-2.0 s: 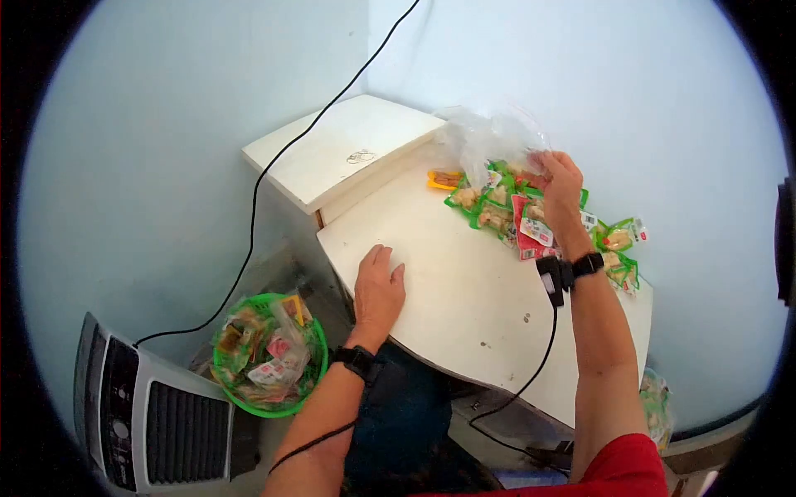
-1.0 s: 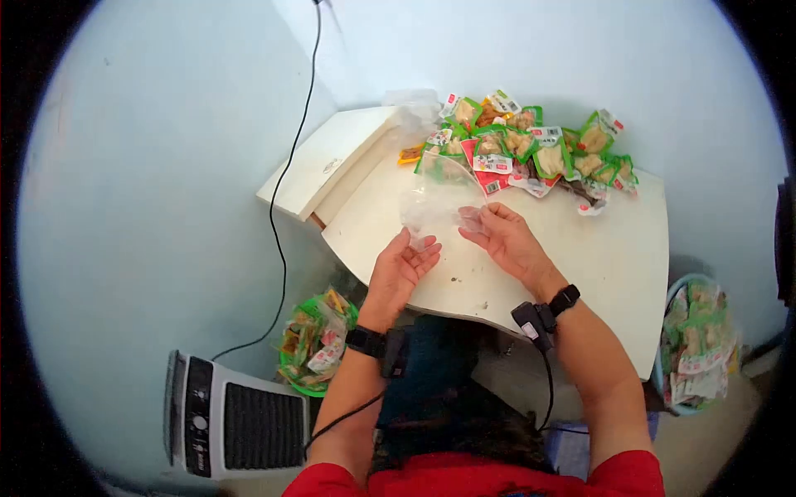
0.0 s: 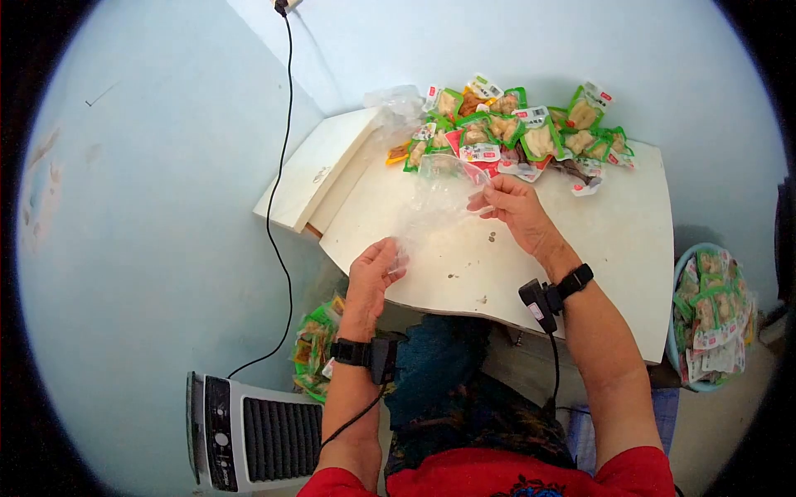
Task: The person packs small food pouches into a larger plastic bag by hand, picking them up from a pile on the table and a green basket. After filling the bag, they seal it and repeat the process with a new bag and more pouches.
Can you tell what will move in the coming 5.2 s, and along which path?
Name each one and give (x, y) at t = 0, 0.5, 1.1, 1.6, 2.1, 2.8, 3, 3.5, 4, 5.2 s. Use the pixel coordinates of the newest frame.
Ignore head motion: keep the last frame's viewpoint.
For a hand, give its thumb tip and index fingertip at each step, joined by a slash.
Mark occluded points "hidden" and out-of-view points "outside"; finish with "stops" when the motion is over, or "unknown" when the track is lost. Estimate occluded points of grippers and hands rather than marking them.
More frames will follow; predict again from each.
clear zip plastic bag: (435, 205) (424, 227) (416, 207) (416, 220) (408, 239) (403, 232) (400, 230) (394, 224) (393, 227) (393, 214)
left hand: (389, 243)/(395, 241) (348, 235)/(362, 241) (365, 239)/(391, 253) (361, 248)/(363, 256) (358, 252)/(352, 253) (466, 266)/(468, 248) (449, 267)/(453, 252) (426, 263)/(426, 236) (427, 269)/(432, 235) (416, 260)/(419, 223)
right hand: (488, 186)/(482, 194) (489, 209)/(493, 218) (469, 220)/(468, 225) (473, 221)/(475, 226) (473, 246)/(452, 212) (468, 253)/(449, 207) (471, 254)/(452, 211) (462, 248)/(446, 234) (455, 255)/(438, 209) (481, 209)/(472, 201)

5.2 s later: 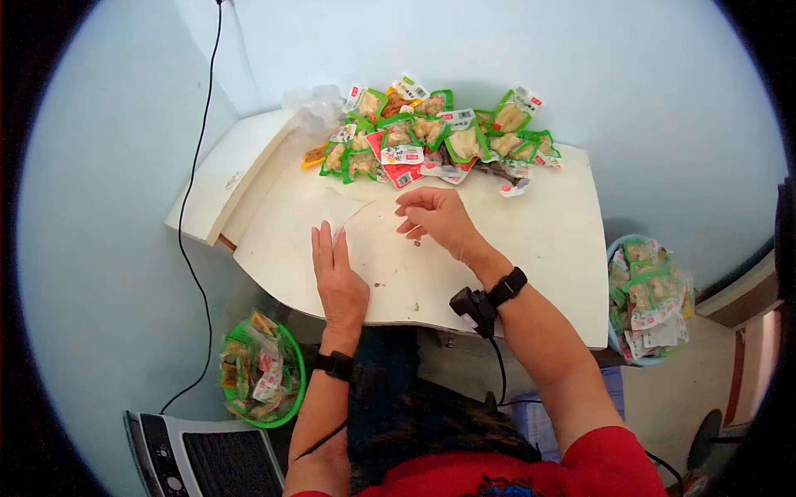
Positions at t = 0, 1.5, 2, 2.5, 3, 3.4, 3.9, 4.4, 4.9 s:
clear zip plastic bag: (313, 221) (306, 221) (307, 224) (306, 235) (300, 239) (299, 240) (303, 239) (306, 243) (310, 244)
green snack pouch: (506, 144) (479, 200) (415, 267) (403, 266) (378, 249) (338, 241) (314, 239) (303, 248) (303, 248)
green snack pouch: (526, 149) (526, 149) (526, 149) (526, 149) (526, 149) (526, 149) (526, 149) (526, 149) (525, 167)
clear pouch of dark meat with red label: (499, 171) (472, 218) (447, 224) stops
right hand: (408, 213)/(397, 204) (519, 195)/(502, 184) (435, 229)/(403, 222) (419, 293)/(447, 269) (402, 243)/(409, 236) (361, 237)/(353, 224) (349, 217)/(338, 225) (338, 241)/(334, 239) (525, 168)/(543, 161)

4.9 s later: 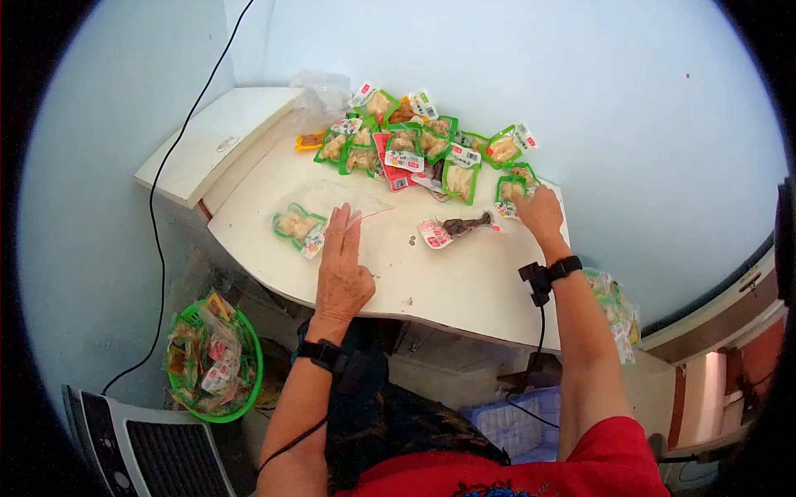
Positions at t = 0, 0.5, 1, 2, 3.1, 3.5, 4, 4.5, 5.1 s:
green snack pouch: (511, 194) (528, 192) (414, 250) (328, 202) stops
clear pouch of dark meat with red label: (456, 227) (456, 227) (456, 227) (456, 227) (459, 232) (447, 241) (405, 244) (333, 233) (300, 218)
left hand: (349, 265)/(358, 215) (353, 264)/(360, 218) (354, 264)/(361, 217) (362, 255)/(360, 215) (351, 264)/(371, 225) (348, 265)/(365, 218) (355, 265)/(361, 215) (367, 267)/(361, 218) (382, 264)/(360, 219)
right hand: (515, 194)/(530, 191) (542, 194)/(542, 192) (436, 240)/(427, 234) (353, 202)/(337, 200) (483, 231)/(495, 213) (485, 243)/(483, 236) (454, 251)/(449, 242) (375, 231)/(370, 226) (339, 236)/(333, 233)

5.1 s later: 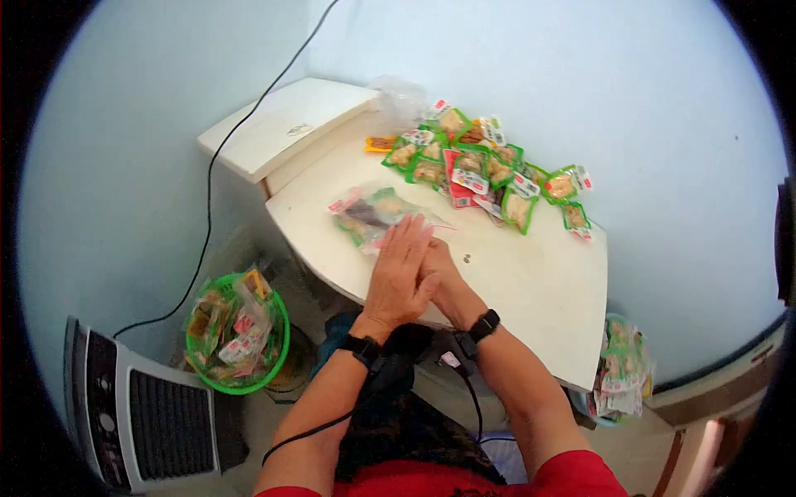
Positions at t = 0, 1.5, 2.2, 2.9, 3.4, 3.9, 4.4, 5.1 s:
light green pouch of pale strips: (519, 205) (519, 216) (515, 255) (496, 272) (448, 255) (409, 225) (394, 209) (387, 206)
left hand: (441, 275)/(428, 228) (438, 269)/(434, 235) (413, 263)/(429, 226) (411, 267)/(429, 224) (417, 268)/(436, 227) (423, 267)/(436, 228) (417, 266)/(434, 227) (426, 273)/(438, 231)
right hand: (400, 241)/(393, 236) (521, 235)/(530, 239) (524, 252)/(540, 241) (520, 292)/(511, 275) (460, 268)/(453, 254) (439, 250)/(430, 232) (427, 228)/(416, 222) (443, 234)/(438, 236)

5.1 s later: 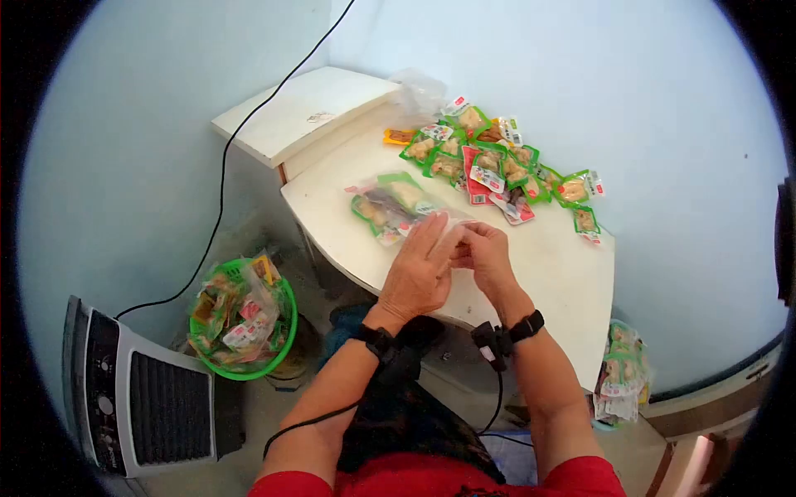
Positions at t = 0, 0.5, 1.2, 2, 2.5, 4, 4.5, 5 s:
clear zip plastic bag: (404, 211) (405, 216) (405, 240) (364, 472) (363, 468) outside outside (383, 479)
green snack pouch: (372, 215) (374, 217) (379, 243) (356, 488) (351, 479) outside hidden hidden
green snack pouch: hidden hidden hidden (395, 463) (389, 460) (396, 479) hidden hidden
clear pouch of dark meat with red label: (384, 203) (387, 201) (391, 222) (347, 446) (347, 443) hidden hidden hidden
light green pouch of pale strips: (410, 198) (407, 195) (414, 221) (405, 470) (398, 466) hidden hidden hidden
left hand: (443, 267)/(459, 225) (429, 276)/(416, 256) (380, 294)/(388, 280) (278, 450)/(275, 446) (324, 458)/(314, 437) (282, 489)/(274, 484) (372, 495)/(368, 496) (361, 484)/(351, 483)
right hand: (461, 229)/(455, 231) (470, 223)/(470, 218) (472, 259)/(469, 242) (422, 422)/(423, 423) (402, 435)/(408, 431) (406, 488)/(408, 482) (418, 494)/(422, 481) (400, 487)/(385, 464)

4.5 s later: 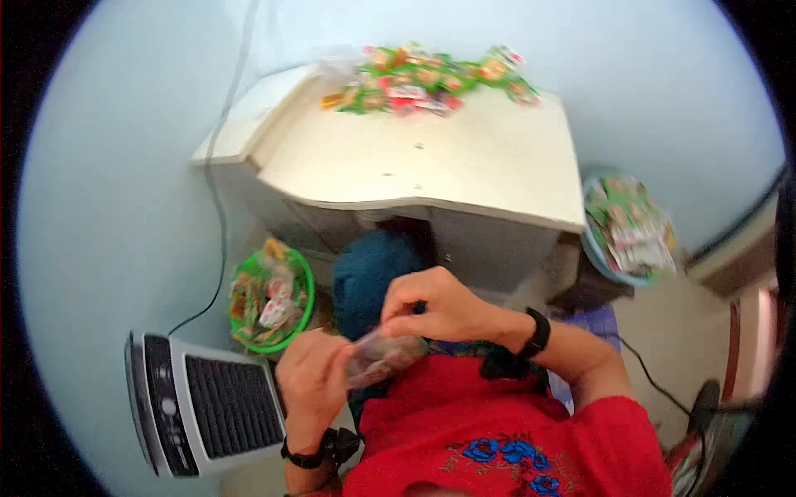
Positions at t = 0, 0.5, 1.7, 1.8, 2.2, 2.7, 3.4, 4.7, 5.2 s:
clear zip plastic bag: (379, 357) (375, 349) (370, 351) (368, 352) (358, 331) (323, 306) (245, 287) (263, 276) (267, 284)
green snack pouch: hidden hidden (362, 373) (359, 372) (354, 352) (314, 320) (233, 289) hidden hidden
green snack pouch: hidden hidden (391, 350) (388, 349) (383, 329) (345, 309) (258, 288) hidden hidden
clear pouch of dark meat with red label: hidden hidden hidden hidden (333, 313) (303, 278) hidden hidden hidden
light green pouch of pale strips: hidden hidden (391, 327) (389, 325) (368, 295) (338, 275) hidden hidden hidden
left hand: (349, 350)/(343, 349) (337, 339)/(331, 343) (356, 336)/(365, 337) (357, 335)/(365, 336) (301, 339)/(341, 318) (297, 334)/(309, 301) (223, 290)/(235, 280) (254, 258)/(243, 266) (266, 270)/(240, 269)
right hand: (386, 335)/(391, 325) (406, 365)/(387, 345) (390, 346)/(377, 293) (400, 354)/(376, 314) (375, 305)/(373, 299) (342, 282)/(342, 281) (343, 276)/(334, 267) stops

